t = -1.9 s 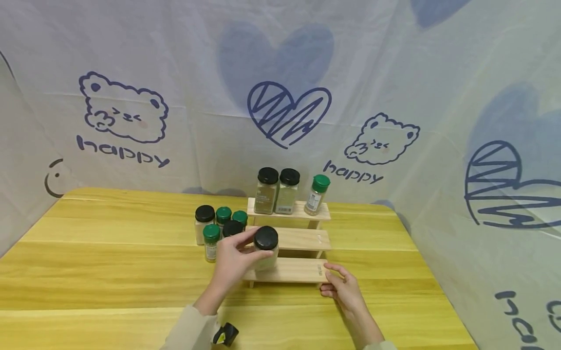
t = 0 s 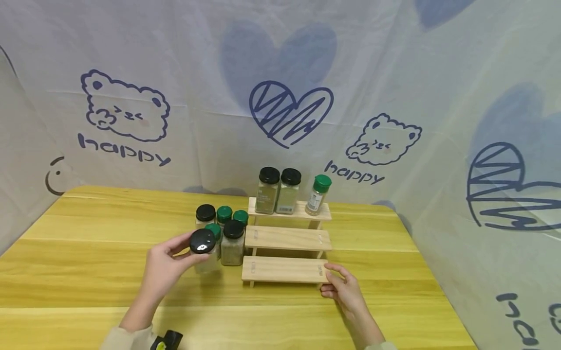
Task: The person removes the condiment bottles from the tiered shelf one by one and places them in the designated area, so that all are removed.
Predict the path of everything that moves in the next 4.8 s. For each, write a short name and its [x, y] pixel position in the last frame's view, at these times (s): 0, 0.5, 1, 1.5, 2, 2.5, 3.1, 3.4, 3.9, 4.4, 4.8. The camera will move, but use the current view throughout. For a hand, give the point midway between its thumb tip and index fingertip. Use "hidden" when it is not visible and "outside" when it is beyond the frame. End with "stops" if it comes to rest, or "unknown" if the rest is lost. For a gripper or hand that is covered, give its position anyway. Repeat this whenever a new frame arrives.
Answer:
black-lidded glass jar of pale spice: [204, 251] [195, 248] [193, 246] [192, 243] stops
left hand: [205, 239] [197, 237] [196, 233] [195, 231] [195, 229] [196, 227] [193, 226] [190, 225] [191, 228] [208, 232] [219, 230]

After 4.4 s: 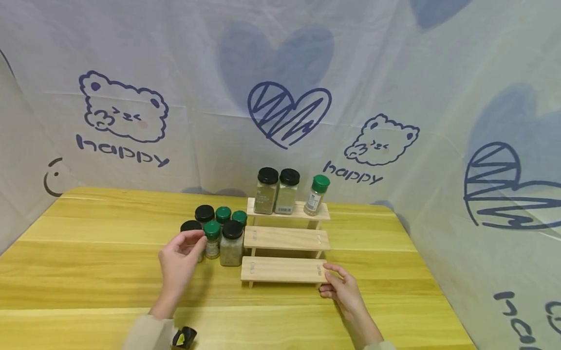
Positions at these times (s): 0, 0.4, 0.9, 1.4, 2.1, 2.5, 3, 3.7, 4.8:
left hand: [207, 232] [218, 230] [228, 224] [237, 214] [254, 201] [259, 188] [263, 183] stops

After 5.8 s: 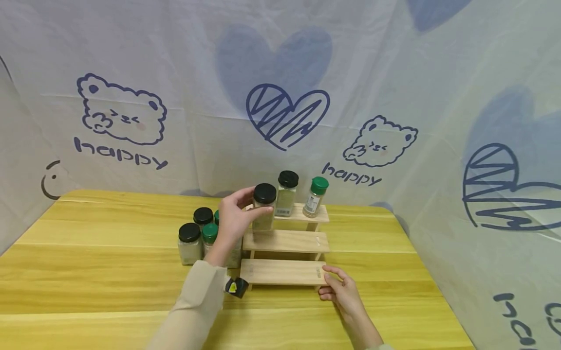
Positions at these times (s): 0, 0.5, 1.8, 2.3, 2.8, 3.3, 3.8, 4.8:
black-lidded glass jar of brown spice: [264, 207] [264, 217] [255, 240] [248, 246] [244, 251] [237, 254] [232, 257] [229, 268]
left hand: [265, 197] [265, 206] [255, 227] [249, 234] [244, 238] [239, 241] [234, 246] [231, 257]

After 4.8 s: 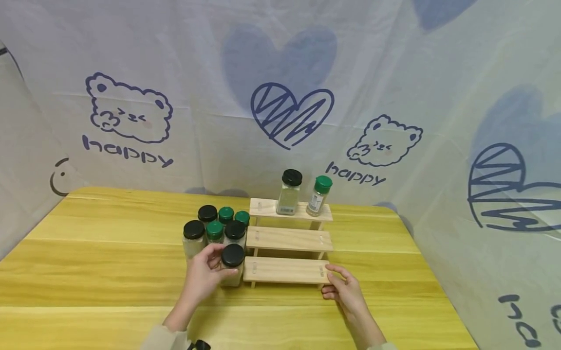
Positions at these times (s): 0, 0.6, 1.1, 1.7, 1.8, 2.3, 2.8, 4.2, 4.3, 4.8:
left hand: [235, 255] [234, 257] [233, 255] [233, 253] [232, 252] [230, 251] [228, 255] [257, 247] [258, 245] [264, 229]

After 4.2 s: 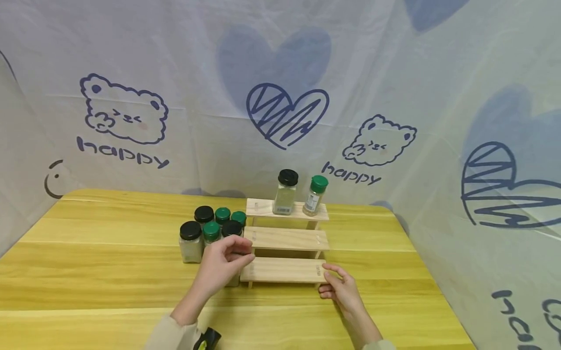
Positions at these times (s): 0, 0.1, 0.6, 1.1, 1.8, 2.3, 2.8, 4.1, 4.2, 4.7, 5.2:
left hand: [254, 247] [255, 245] [260, 229] [267, 210] [274, 191] [275, 187] [282, 181] [285, 183] [285, 183] [286, 185] [286, 191]

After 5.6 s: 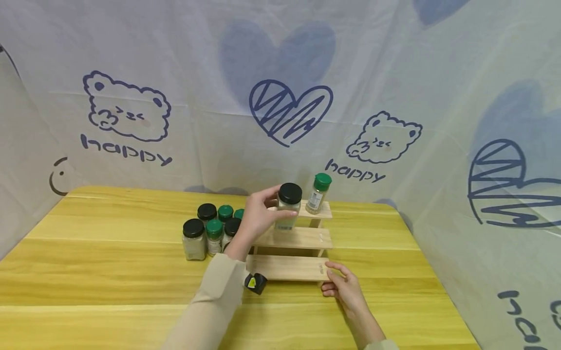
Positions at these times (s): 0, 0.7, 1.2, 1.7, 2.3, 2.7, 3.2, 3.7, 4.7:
black-lidded glass jar with barcode label: [287, 207] [284, 224] [279, 236] [272, 249] [260, 261] [254, 270] [239, 277] [226, 280] [207, 267]
left hand: [290, 197] [288, 213] [282, 226] [276, 239] [264, 250] [258, 258] [243, 265] [230, 269] [212, 256]

